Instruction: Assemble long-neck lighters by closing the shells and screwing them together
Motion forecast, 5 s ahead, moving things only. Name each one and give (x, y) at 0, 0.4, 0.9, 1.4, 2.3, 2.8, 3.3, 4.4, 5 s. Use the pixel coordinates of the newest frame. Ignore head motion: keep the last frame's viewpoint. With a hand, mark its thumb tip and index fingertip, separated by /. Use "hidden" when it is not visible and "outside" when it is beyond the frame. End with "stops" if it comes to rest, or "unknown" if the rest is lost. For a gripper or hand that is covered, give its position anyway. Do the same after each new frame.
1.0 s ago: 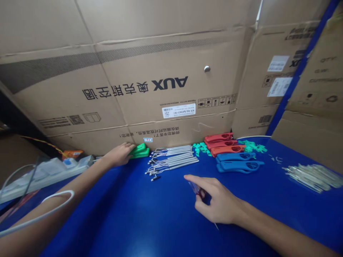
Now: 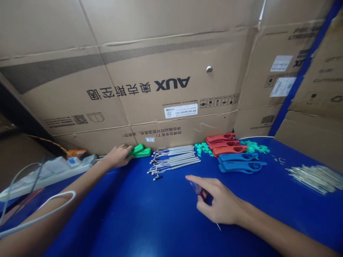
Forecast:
left hand: (133, 156)/(133, 150) (133, 156)/(132, 151) (138, 153)/(144, 147) unknown
right hand: (201, 199)/(184, 179) (202, 200)/(184, 179) (201, 199)/(184, 179) (202, 200)/(184, 179) (202, 201)/(184, 180) (202, 200)/(184, 180) (202, 200)/(183, 180) (202, 200)/(183, 181) (202, 193)/(188, 168)

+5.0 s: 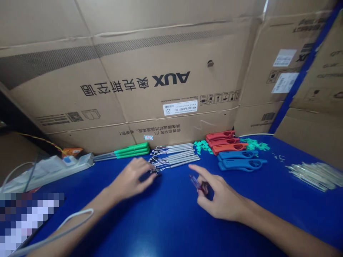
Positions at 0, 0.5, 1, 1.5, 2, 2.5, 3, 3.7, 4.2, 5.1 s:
small red-handled screwdriver: (203, 188) (242, 139) (232, 151) (219, 166) (203, 185) (199, 193) (208, 201) (214, 194) (212, 188) (201, 186)
blue lighter shell half with neck collar: (242, 163) (242, 163) (235, 164) (182, 197) (163, 207) (159, 204) (166, 211) (149, 186) (162, 190) (182, 214)
blue lighter shell cover half: (242, 167) (242, 167) (236, 168) (183, 201) (164, 211) (160, 209) (168, 216) (189, 205) (201, 198) (179, 195)
left hand: (153, 175)/(154, 170) (177, 208)/(184, 206) (172, 209)/(179, 210) (176, 225)/(176, 191) (175, 213)/(174, 201) (173, 210)/(173, 199) (176, 218)/(177, 206) (148, 192)/(149, 178) (160, 192)/(156, 183) (175, 237)/(174, 210)
right hand: (202, 192)/(187, 167) (241, 144)/(243, 149) (252, 170)/(256, 170) unknown

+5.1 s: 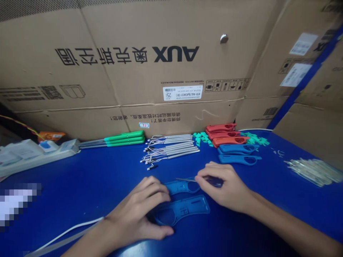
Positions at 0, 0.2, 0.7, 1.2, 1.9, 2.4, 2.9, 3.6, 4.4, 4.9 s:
small red-handled screwdriver: (203, 179) (205, 184) (197, 190) (201, 187) (196, 186) (196, 187) (195, 189) (200, 185) (200, 195) (200, 194)
left hand: (171, 233)/(171, 205) (164, 224)/(167, 201) (165, 222)/(166, 200) (164, 220)/(168, 199) (165, 219)/(169, 198) (165, 219)/(169, 198) (166, 219)/(169, 198) (163, 218)/(167, 195) (165, 212)/(167, 202) (164, 214)/(167, 204)
right hand: (196, 178)/(197, 187) (199, 179)/(204, 191) (193, 191)/(193, 197) (197, 185)/(198, 193) (194, 186)/(191, 189) (193, 186)/(191, 189) (193, 189)/(191, 194) (204, 184)/(204, 191) (205, 194)/(207, 200) (205, 192)/(207, 199)

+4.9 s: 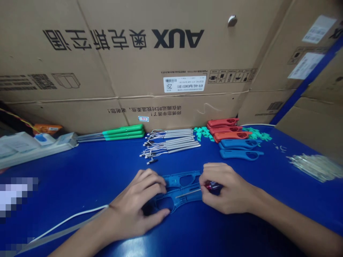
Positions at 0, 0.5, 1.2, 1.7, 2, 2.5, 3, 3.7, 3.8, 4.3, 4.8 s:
small red-handled screwdriver: (202, 188) (200, 166) stops
metal neck tube with igniter wires: (176, 149) (176, 149) (176, 149) (175, 150) (176, 151) (182, 159) (183, 155) (197, 160) (197, 162) (193, 191) (166, 168)
left hand: (165, 207)/(167, 198) (164, 208)/(168, 196) (162, 200)/(163, 194) (147, 166)/(148, 164) (147, 166)/(149, 167) (149, 170)/(151, 169) (151, 172)/(153, 171) (154, 199)/(160, 177) (152, 188)/(160, 173) (164, 196)/(172, 189) (147, 175)/(157, 168)
right hand: (207, 187)/(208, 193) (202, 165)/(198, 167) (201, 164)/(196, 164) (199, 165)/(196, 165) (199, 165)/(196, 166) (200, 165)/(196, 165) (199, 164)/(193, 159) (198, 165)/(191, 160) (198, 169)/(191, 163) (189, 201)/(179, 194) (199, 172)/(193, 163)

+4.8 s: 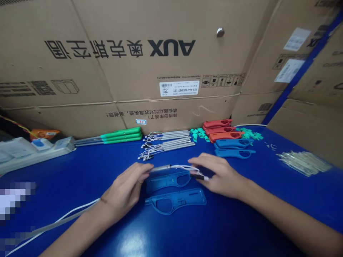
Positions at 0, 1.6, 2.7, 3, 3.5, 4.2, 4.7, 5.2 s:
blue lighter shell half with neck collar: (176, 200) (176, 200) (176, 200) (176, 200) (176, 200) (173, 209) stops
metal neck tube with igniter wires: (163, 168) (160, 169) (157, 175) (163, 184) (166, 190) stops
green plastic trigger: hidden (226, 129) (199, 161) (191, 186) (174, 203) (173, 202) (174, 206) (175, 203)
left hand: (145, 175)/(154, 169) (146, 176)/(155, 166) (151, 184)/(158, 173) (155, 190)/(162, 185) (158, 194)/(165, 192) (160, 211)/(163, 204) (161, 214)/(163, 207) (163, 213)/(166, 208)
right hand: (195, 170)/(189, 162) (217, 140)/(213, 133) (202, 169)/(199, 148) (197, 194)/(187, 179) (183, 211)/(177, 217) (182, 210)/(176, 214) (182, 211)/(178, 213) (184, 209)/(181, 215)

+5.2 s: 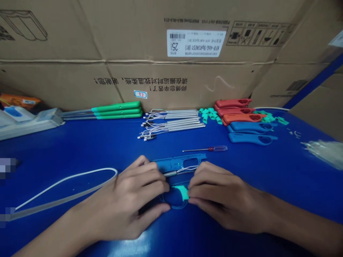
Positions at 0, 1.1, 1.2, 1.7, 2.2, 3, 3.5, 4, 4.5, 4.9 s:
blue lighter shell half with neck collar: (184, 201) (185, 200) (185, 201) (185, 200) (185, 200) (185, 201) (185, 201) (186, 201) (189, 195) (187, 193)
left hand: (167, 202)/(171, 195) (168, 202)/(169, 195) (168, 202)/(170, 195) (169, 203)/(170, 194) (168, 201)/(170, 194) (167, 202)/(173, 192) (167, 204)/(174, 194) (165, 203)/(179, 192) (160, 197)/(173, 186) (157, 179)/(158, 178)
right hand: (194, 199)/(190, 206) (200, 192)/(189, 198) (201, 191)/(190, 198) (203, 190)/(190, 196) (200, 192)/(189, 201) (204, 194)/(183, 205) (204, 193)/(186, 201) (197, 208)/(187, 200) (205, 183)/(193, 180) (214, 171)/(206, 174)

